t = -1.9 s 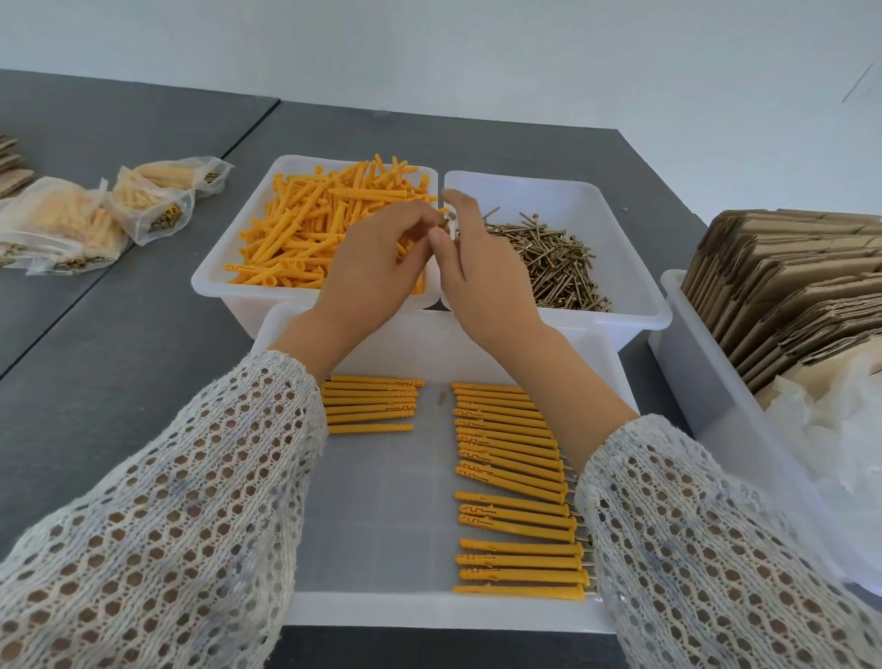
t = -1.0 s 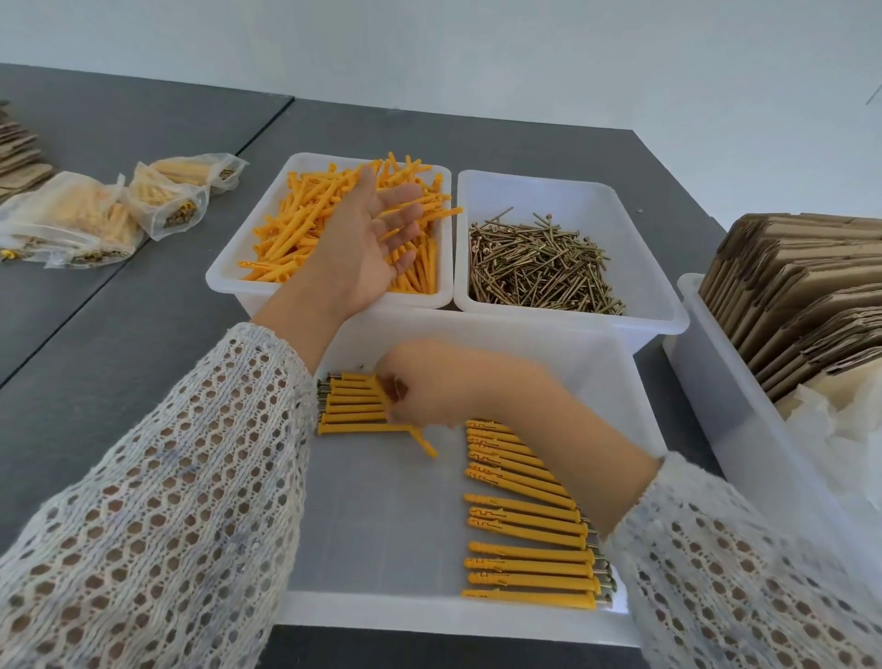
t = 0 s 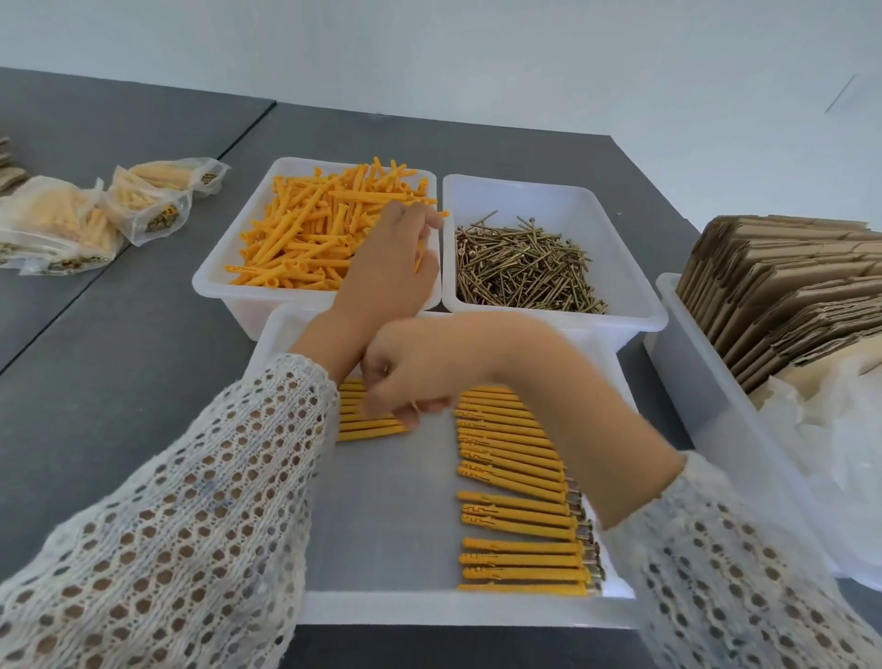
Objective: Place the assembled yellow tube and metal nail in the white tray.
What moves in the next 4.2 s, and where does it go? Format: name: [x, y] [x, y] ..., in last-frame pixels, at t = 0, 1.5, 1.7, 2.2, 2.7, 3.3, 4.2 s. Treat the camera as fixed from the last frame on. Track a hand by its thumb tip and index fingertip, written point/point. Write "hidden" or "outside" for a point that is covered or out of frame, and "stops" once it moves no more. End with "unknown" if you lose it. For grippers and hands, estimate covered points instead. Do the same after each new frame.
yellow plastic tube: hidden [439, 231] [435, 220] [432, 235] [437, 239] [422, 215] [397, 442]
metal nail: hidden hidden hidden [481, 223] [507, 214] [450, 184] hidden
left hand: [421, 251]/[436, 226] [415, 248]/[424, 251] [410, 241]/[423, 236] [426, 229]/[417, 258] [436, 232]/[417, 263] [408, 199]/[423, 261] [359, 179]/[408, 219]
right hand: [362, 405]/[404, 407] [504, 256]/[498, 271] [509, 250]/[494, 240] [473, 223]/[459, 224] [531, 201]/[496, 214] [439, 231]/[423, 230] [367, 421]/[376, 427]

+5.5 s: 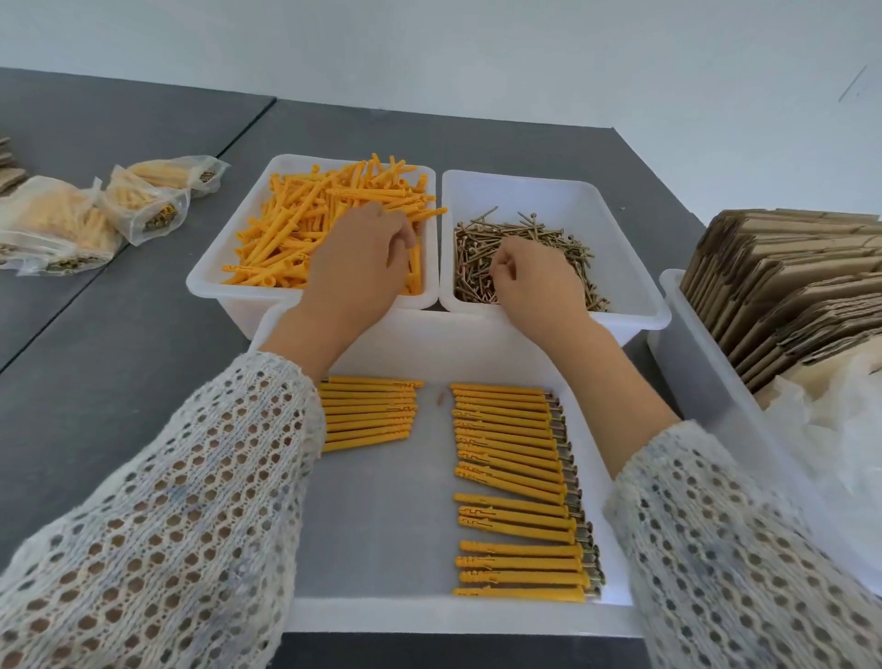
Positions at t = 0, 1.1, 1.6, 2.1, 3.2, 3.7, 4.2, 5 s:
yellow plastic tube: hidden hidden hidden [395, 251] [436, 247] [433, 233] [426, 221] [312, 457]
metal nail: hidden hidden hidden [516, 236] [474, 208] [466, 224] hidden hidden
left hand: [393, 234]/[407, 242] [392, 242]/[391, 219] [395, 241]/[402, 218] [420, 250]/[413, 249] [448, 249]/[440, 253] [438, 235]/[436, 241] [417, 195]/[440, 220] [347, 171]/[398, 193]
right hand: [508, 264]/[500, 279] [496, 293]/[505, 309] [510, 274]/[519, 294] [507, 238]/[500, 233] [484, 207]/[501, 180] [452, 213]/[455, 217] [419, 235]/[423, 248] [327, 432]/[322, 425]

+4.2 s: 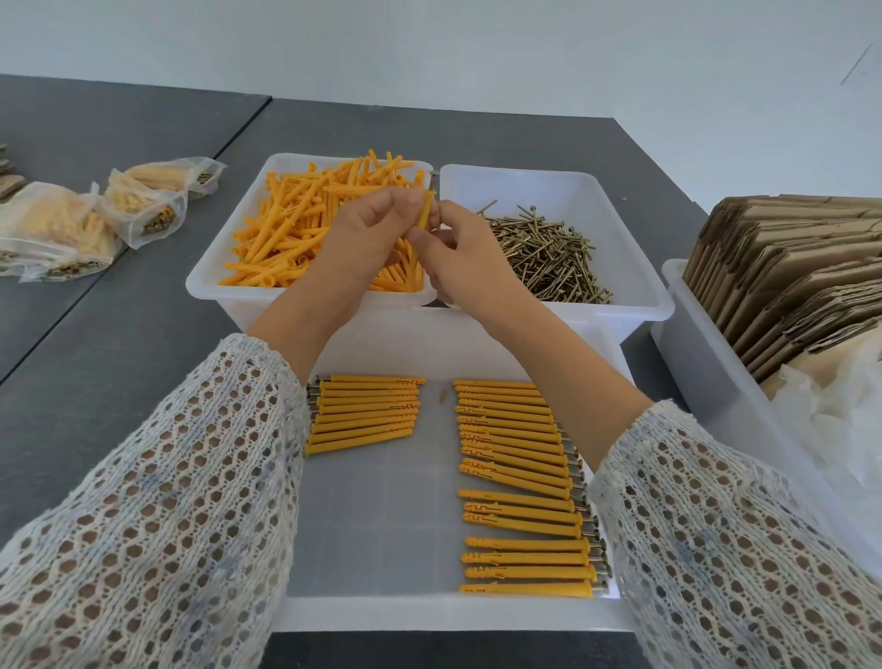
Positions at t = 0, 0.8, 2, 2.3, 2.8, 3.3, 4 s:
yellow plastic tube: [423, 217] [316, 456] [360, 449] stops
yellow plastic tube: hidden hidden hidden hidden hidden [403, 267] [402, 241]
left hand: [413, 190]/[437, 215] [343, 168]/[394, 188] [406, 260]/[405, 268] [407, 262]/[411, 265] [421, 268]/[413, 238] [404, 261]/[424, 247] [399, 239]/[405, 227]
right hand: [416, 231]/[421, 244] [330, 431]/[325, 424] [484, 278]/[492, 284] [480, 277]/[490, 279] [481, 279]/[489, 297] [485, 275]/[492, 295] [486, 216]/[493, 244]

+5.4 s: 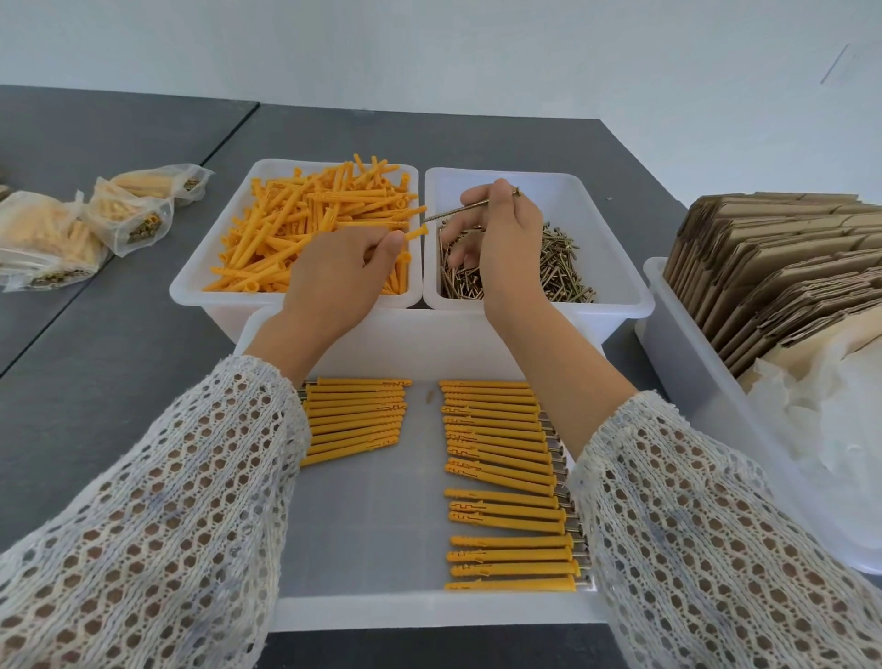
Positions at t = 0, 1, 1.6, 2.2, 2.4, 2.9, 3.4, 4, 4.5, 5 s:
yellow plastic tube: [405, 239] [406, 235] [399, 224] [356, 301] [362, 469] hidden hidden [344, 466] stops
metal nail: [469, 207] [457, 216] [432, 204] [346, 228] [315, 417] hidden hidden hidden hidden hidden
left hand: [392, 229]/[376, 273] [398, 223]/[389, 276] [379, 200]/[389, 262] [344, 179]/[386, 233] [317, 181]/[371, 218] [330, 190]/[376, 223] [339, 194]/[383, 230] [358, 216]/[386, 245] [379, 249]/[378, 246] [390, 250]/[392, 251]
right hand: [507, 188]/[468, 205] [465, 205]/[432, 225] [402, 224]/[395, 229] [350, 261]/[356, 289] [335, 441]/[360, 442] [310, 451]/[309, 457] [294, 450]/[302, 447] [317, 430]/[349, 413] [492, 272]/[496, 283] [491, 279]/[499, 295]

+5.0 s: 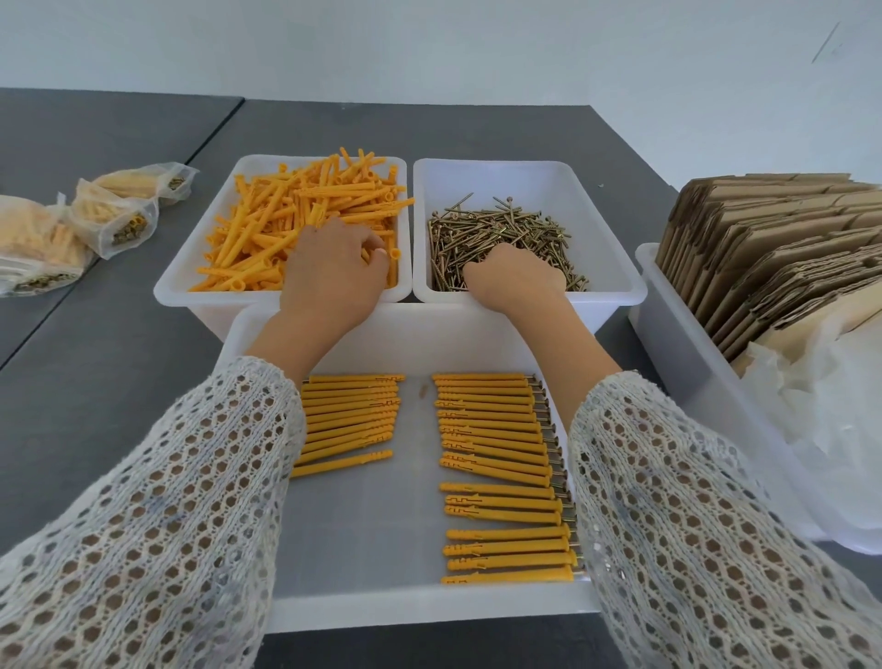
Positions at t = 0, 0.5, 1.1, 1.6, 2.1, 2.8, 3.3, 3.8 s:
yellow plastic tube: hidden [339, 219] [329, 207] [386, 229] [391, 242] [399, 244] [395, 241] [394, 225]
metal nail: hidden hidden [487, 189] [467, 184] [445, 205] [454, 220] [451, 216] [421, 200]
left hand: [378, 244]/[380, 244] [357, 233]/[356, 220] [326, 206]/[331, 191] [380, 219]/[396, 228] [402, 236]/[406, 249] [408, 238]/[417, 250] [405, 236]/[410, 252] [397, 222]/[403, 243]
right hand: [482, 270]/[490, 286] [466, 285]/[485, 283] [525, 196]/[517, 225] [444, 211]/[426, 218] [429, 221]/[418, 233] [463, 214]/[452, 220] [454, 212]/[440, 217] [403, 219]/[405, 232]

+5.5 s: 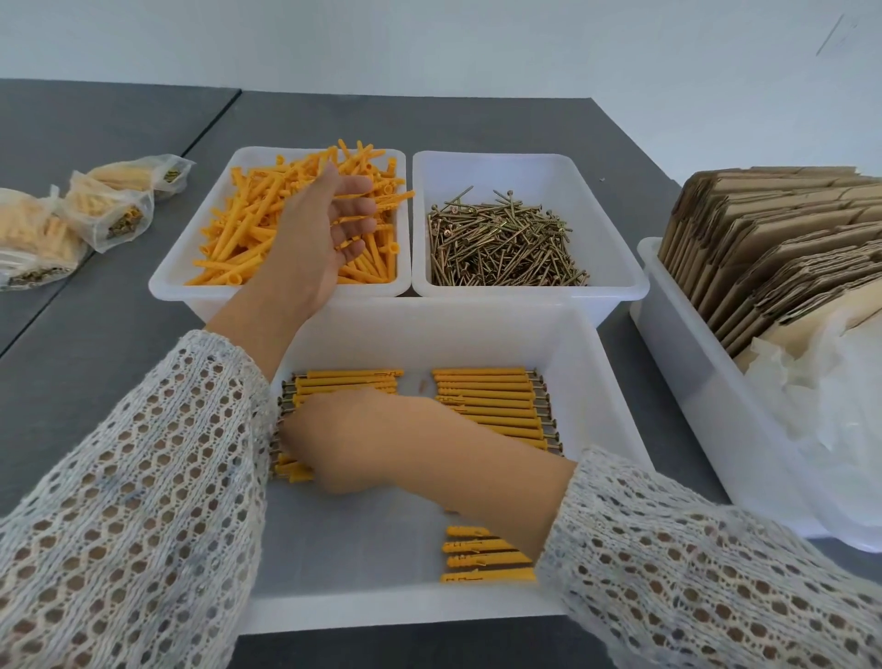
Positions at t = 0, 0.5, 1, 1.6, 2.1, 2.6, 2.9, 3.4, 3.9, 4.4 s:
yellow plastic tube: hidden hidden hidden [368, 231] [345, 218] [378, 217] [380, 215] [389, 247] [392, 244] [408, 252]
metal nail: hidden hidden hidden hidden hidden hidden hidden [416, 255] [424, 242] [436, 238]
left hand: [334, 167]/[375, 187] [335, 171]/[374, 189] [384, 250]/[375, 258] [355, 242]/[373, 242] [370, 196]/[379, 225] [385, 212]/[381, 238] [376, 207]/[381, 219] [385, 231]/[400, 228] [392, 238]/[408, 231] [403, 253]/[423, 247]

